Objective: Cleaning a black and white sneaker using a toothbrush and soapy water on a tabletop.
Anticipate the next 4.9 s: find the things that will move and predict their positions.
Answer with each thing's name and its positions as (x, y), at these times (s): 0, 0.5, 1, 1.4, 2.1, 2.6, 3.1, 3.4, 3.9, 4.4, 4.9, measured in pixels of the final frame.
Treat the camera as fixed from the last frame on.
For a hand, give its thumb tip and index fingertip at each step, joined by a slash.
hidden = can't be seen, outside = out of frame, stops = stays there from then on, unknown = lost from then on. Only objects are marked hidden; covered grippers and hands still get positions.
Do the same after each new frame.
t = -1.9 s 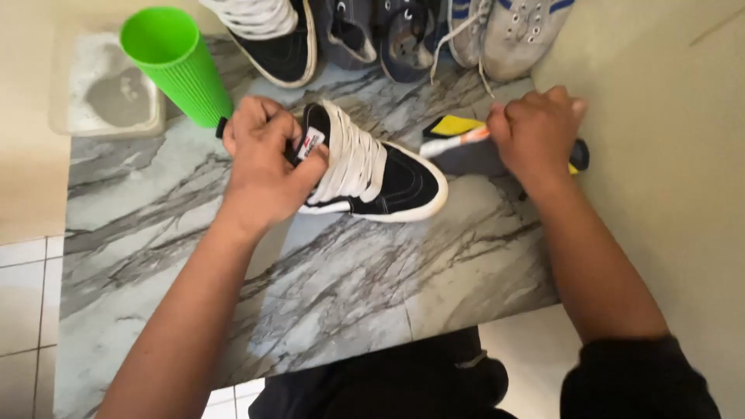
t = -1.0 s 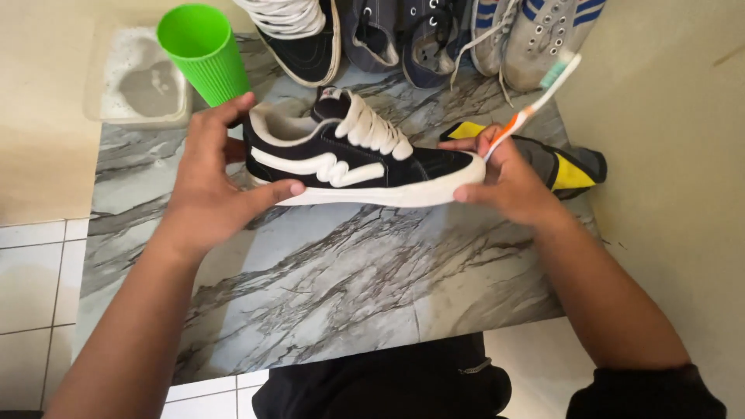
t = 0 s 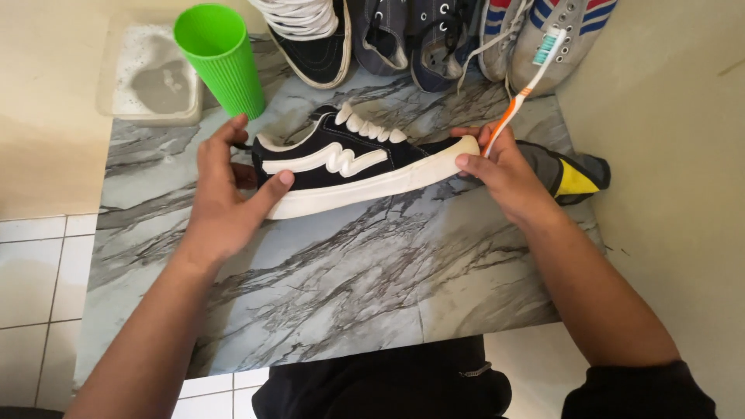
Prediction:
black and white sneaker: (355, 163) (340, 156) (344, 145) (348, 143) (354, 153) (352, 163) (351, 166) (351, 165) (354, 175) (352, 182) (342, 186)
white and orange toothbrush: (520, 97) (329, 119) (167, 93) (155, 83) (109, 80) (439, 147) (428, 137) (441, 129) (458, 107) (360, 150) (340, 171)
left hand: (285, 174)/(241, 120) (301, 188)/(241, 127) (294, 194)/(244, 143) (294, 192)/(249, 145) (295, 201)/(259, 154) (306, 203)/(251, 134) (301, 204)/(249, 139) (300, 205)/(246, 140) (302, 211)/(250, 142) (303, 213)/(251, 144) (305, 219)/(249, 147)
right hand: (461, 158)/(483, 146) (388, 140)/(378, 114) (222, 113)/(215, 113) (214, 100)/(204, 102) (196, 119)/(189, 123) (453, 148)/(489, 142) (440, 130)/(483, 130) (462, 120)/(501, 112) (456, 89)/(510, 94) (373, 148)/(422, 135) (348, 170)/(408, 161)

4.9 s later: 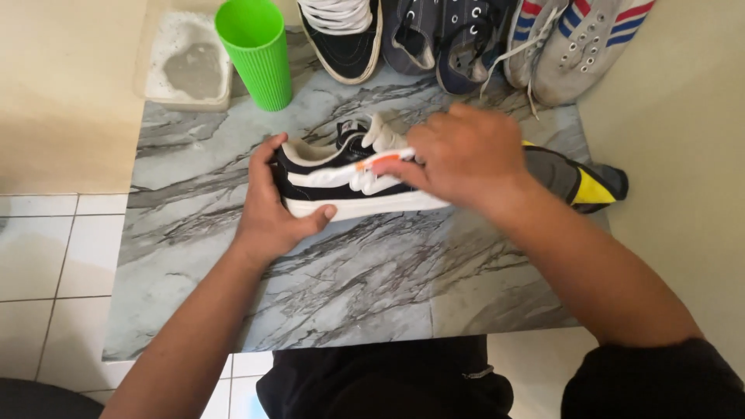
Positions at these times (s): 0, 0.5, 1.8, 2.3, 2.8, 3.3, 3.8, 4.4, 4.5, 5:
black and white sneaker: (367, 180) (346, 186) (363, 180) (346, 179) (354, 175) (353, 180) (374, 174) (378, 167) stops
white and orange toothbrush: (367, 165) (323, 160) (351, 161) (323, 157) (337, 150) (335, 164) (398, 158) (439, 149) (434, 150) (363, 188)
right hand: (376, 165)/(432, 160) (327, 164)/(383, 150) (359, 168)/(434, 184) (333, 162)/(391, 181) (344, 155)/(404, 176) (347, 173)/(407, 191) (415, 177)/(465, 182) (457, 160)/(507, 170) (450, 162)/(499, 171) (376, 198)/(429, 192)

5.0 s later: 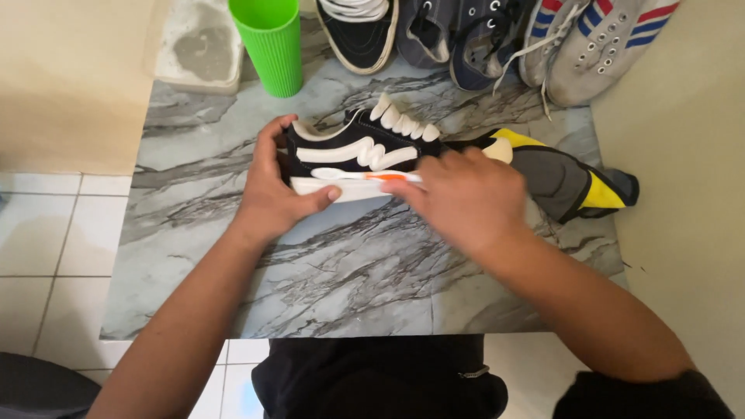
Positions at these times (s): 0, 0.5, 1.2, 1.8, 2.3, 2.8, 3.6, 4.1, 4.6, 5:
black and white sneaker: (387, 154) (384, 150) (388, 151) (387, 150) (387, 147) (386, 149) (392, 169) (389, 159) (399, 179) (401, 190)
white and orange toothbrush: (370, 176) (369, 179) (402, 183) (449, 168) (358, 170) (376, 170) (541, 120) (555, 102) (573, 100) (511, 84)
left hand: (342, 192)/(294, 115) (340, 191)/(293, 115) (341, 192)/(295, 114) (339, 189)/(293, 112) (342, 193)/(294, 113) (340, 191)/(294, 114) (332, 185)/(290, 123) (323, 172)/(290, 126) (329, 232)/(316, 167) (380, 291)/(382, 243)
right hand: (383, 186)/(437, 183) (385, 192)/(433, 192) (422, 198)/(459, 202) (460, 181)/(509, 204) (373, 187)/(420, 193) (393, 183)/(441, 193) (478, 173)/(520, 166) (478, 150)/(515, 148) (487, 142)/(518, 140) (439, 135)/(469, 123)

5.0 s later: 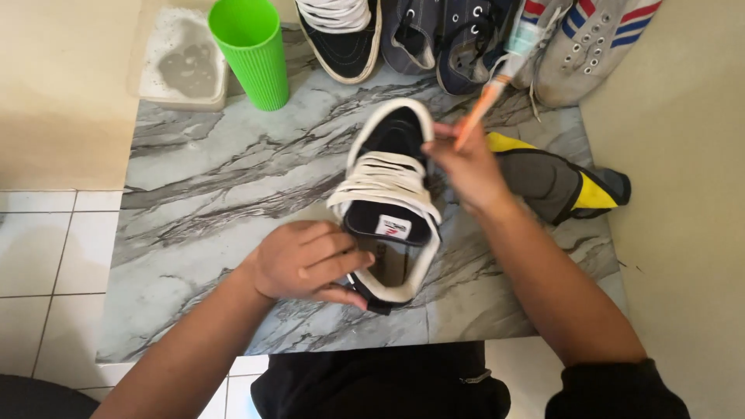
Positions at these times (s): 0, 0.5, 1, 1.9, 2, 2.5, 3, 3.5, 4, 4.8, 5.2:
black and white sneaker: (388, 200) (368, 202) (370, 204) (381, 204) (379, 193) (379, 176) (332, 191) (389, 163) (389, 164) (395, 166) (376, 177)
white and orange toothbrush: (495, 88) (428, 92) (460, 165) (502, 77) (534, 82) (520, 75) (262, 63) (216, 85) (214, 93) (154, 16) (391, 157)
left hand: (370, 304)/(369, 257) (359, 281)/(332, 219) (335, 257)/(326, 168) (343, 259)/(329, 177) (343, 244)/(326, 177) (324, 227)/(296, 167) (330, 221)/(300, 182) (332, 215)/(299, 171) (331, 217)/(296, 178) (328, 221)/(303, 167) (329, 220)/(303, 176)
right hand: (425, 142)/(455, 129) (389, 163)/(411, 145) (416, 260)/(449, 220) (466, 128)/(482, 130) (473, 144)/(492, 141) (450, 138)/(487, 131) (329, 126)/(312, 103) (253, 109)/(261, 124) (253, 104)/(258, 118) (216, 79)/(202, 43) (454, 179)/(437, 159)

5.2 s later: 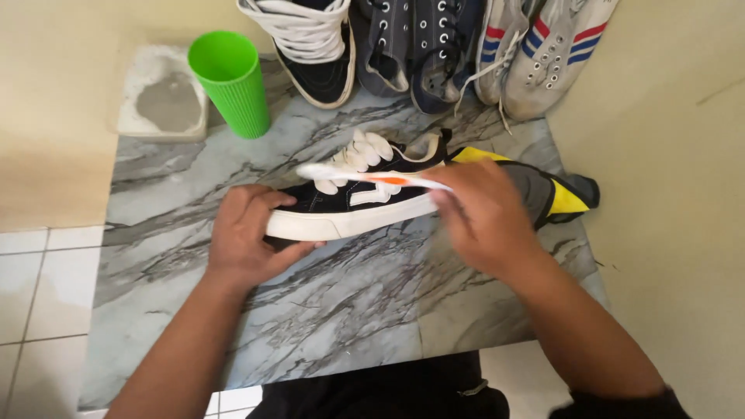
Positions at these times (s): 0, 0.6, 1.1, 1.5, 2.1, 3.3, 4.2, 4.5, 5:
black and white sneaker: (361, 196) (366, 193) (364, 190) (360, 190) (360, 180) (368, 193) (365, 182) (362, 177) (360, 174)
white and orange toothbrush: (375, 177) (374, 222) (369, 213) (405, 181) (405, 179) (378, 209) (375, 205) (447, 177) (443, 173)
left hand: (319, 240)/(291, 200) (320, 241)/(294, 198) (317, 245)/(294, 202) (318, 237)/(295, 198) (319, 234)/(293, 195) (322, 247)/(300, 212) (317, 237)/(295, 204) (319, 230)/(296, 197) (321, 229)/(296, 196)
right hand: (435, 194)/(418, 176) (426, 249)/(408, 225) (423, 244)/(409, 227) (421, 238)/(422, 227) (446, 217)/(451, 199) (419, 226)/(425, 221) (428, 215)/(413, 207) (493, 181)/(485, 178) (483, 185)/(476, 184)

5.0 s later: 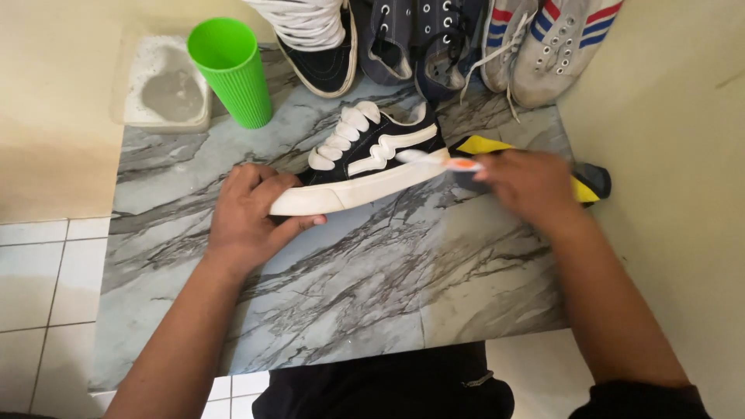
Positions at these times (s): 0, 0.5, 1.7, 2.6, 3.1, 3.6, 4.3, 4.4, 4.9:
black and white sneaker: (361, 163) (363, 173) (362, 174) (363, 163) (362, 160) (362, 160) (361, 160) (362, 162) (331, 175)
white and orange toothbrush: (447, 162) (429, 175) (421, 160) (456, 131) (456, 132) (426, 149) (455, 128) (416, 158) (462, 136)
left hand: (322, 218)/(297, 184) (323, 226)/(300, 192) (317, 229)/(296, 190) (316, 220)/(294, 190) (317, 221)/(295, 190) (316, 220)/(295, 188) (315, 222)/(294, 190) (315, 225)/(294, 191) (276, 233)/(254, 193)
right hand: (488, 174)/(481, 173) (467, 191)/(470, 184) (432, 155)/(463, 149) (469, 131)/(498, 139) (470, 137)/(494, 140) (444, 149)/(466, 151) (465, 134)/(491, 139) (434, 155)/(458, 155) (472, 137)/(497, 138)

